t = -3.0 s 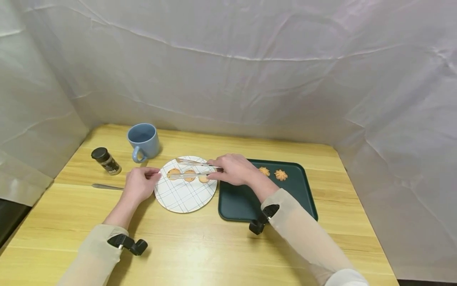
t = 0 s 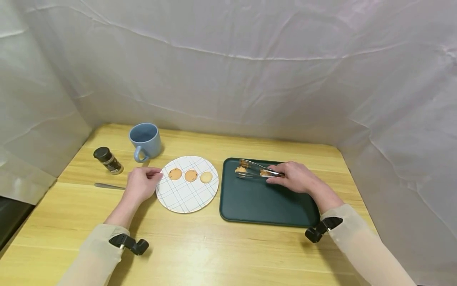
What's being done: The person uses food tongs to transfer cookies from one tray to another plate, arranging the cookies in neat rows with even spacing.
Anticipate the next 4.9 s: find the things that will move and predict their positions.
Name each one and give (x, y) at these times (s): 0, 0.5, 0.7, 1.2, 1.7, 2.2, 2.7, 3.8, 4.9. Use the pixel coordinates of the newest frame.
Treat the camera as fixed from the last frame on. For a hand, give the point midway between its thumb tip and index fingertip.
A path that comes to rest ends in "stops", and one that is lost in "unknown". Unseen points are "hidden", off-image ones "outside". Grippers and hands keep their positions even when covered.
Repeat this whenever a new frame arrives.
metal food tongs: (264, 171) (263, 171) (263, 170) (265, 170) (264, 170) (257, 170) (254, 169) (259, 166) (249, 179)
pale flower-shaped cookie: (241, 170) (241, 170) (241, 169) (241, 168) (230, 167) (230, 167) (230, 167) (237, 162) (226, 177)
right hand: (268, 173) (267, 173) (267, 173) (269, 173) (269, 172) (262, 172) (258, 172) (266, 172) (257, 184)

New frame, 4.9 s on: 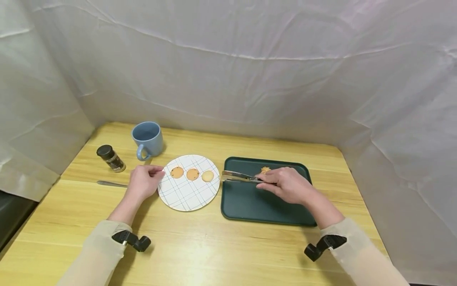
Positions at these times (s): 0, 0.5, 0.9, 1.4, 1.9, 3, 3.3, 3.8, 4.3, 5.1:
metal food tongs: (251, 179) (236, 186) (229, 191) (227, 191) (228, 188) (232, 189) (232, 191) (231, 187) (232, 185) (265, 175)
pale flower-shaped cookie: (228, 176) (212, 186) (206, 192) (204, 192) (205, 189) (208, 195) (208, 194) (207, 190) stops
right hand: (258, 183) (245, 190) (238, 195) (236, 196) (238, 196) (239, 191) (238, 193) (238, 190) (239, 188) (270, 180)

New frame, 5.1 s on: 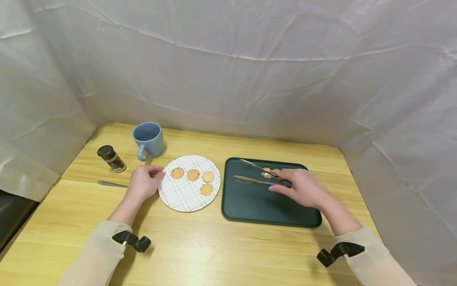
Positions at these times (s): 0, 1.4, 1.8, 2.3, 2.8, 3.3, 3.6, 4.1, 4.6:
metal food tongs: (266, 176) (290, 177) (289, 177) (282, 175) (267, 178) (248, 181) (238, 181) (225, 183) (217, 186)
orange flower-shaped cookie: (267, 172) (268, 171) (266, 171) (258, 171) (242, 175) (223, 179) (213, 179) (200, 182) (192, 186)
right hand: (271, 181) (295, 180) (295, 181) (288, 181) (274, 184) (255, 185) (245, 185) (231, 186) (223, 188)

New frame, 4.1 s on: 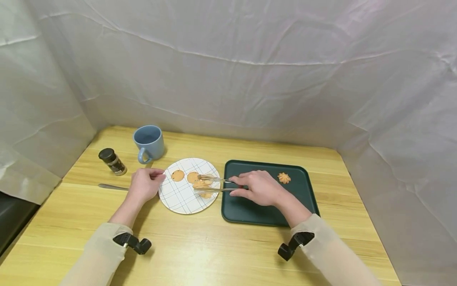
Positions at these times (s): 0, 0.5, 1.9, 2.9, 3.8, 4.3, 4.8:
metal food tongs: (225, 185) (217, 187) (213, 189) (226, 187) (280, 179) (298, 181) (306, 183)
orange flower-shaped cookie: (200, 184) (192, 188) (189, 191) stops
right hand: (231, 188) (223, 189) (218, 191) (232, 189) (284, 185) (303, 186) (311, 187)

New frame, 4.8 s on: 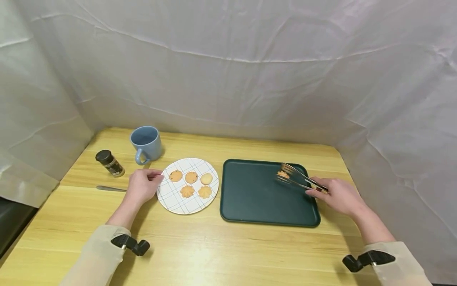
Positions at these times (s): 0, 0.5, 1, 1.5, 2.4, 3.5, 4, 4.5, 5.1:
metal food tongs: (304, 181) (306, 182) (306, 182) (300, 180) (280, 179) (239, 178) (223, 180) (209, 183) (199, 186)
orange flower-shaped cookie: (283, 176) (283, 175) (283, 174) (277, 172) (254, 175) (213, 177) (197, 181) (183, 184) (174, 188)
right hand: (309, 185) (311, 185) (311, 186) (307, 185) (286, 184) (246, 181) (229, 183) (214, 186) (206, 192)

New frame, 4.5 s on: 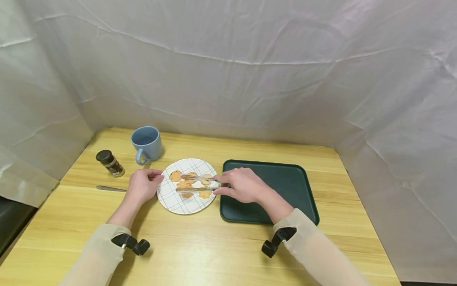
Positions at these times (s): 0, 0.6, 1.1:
metal food tongs: (209, 184) (199, 187) (196, 188)
orange flower-shaped cookie: (184, 184) (175, 188) (172, 190)
right hand: (214, 186) (207, 192) (202, 192)

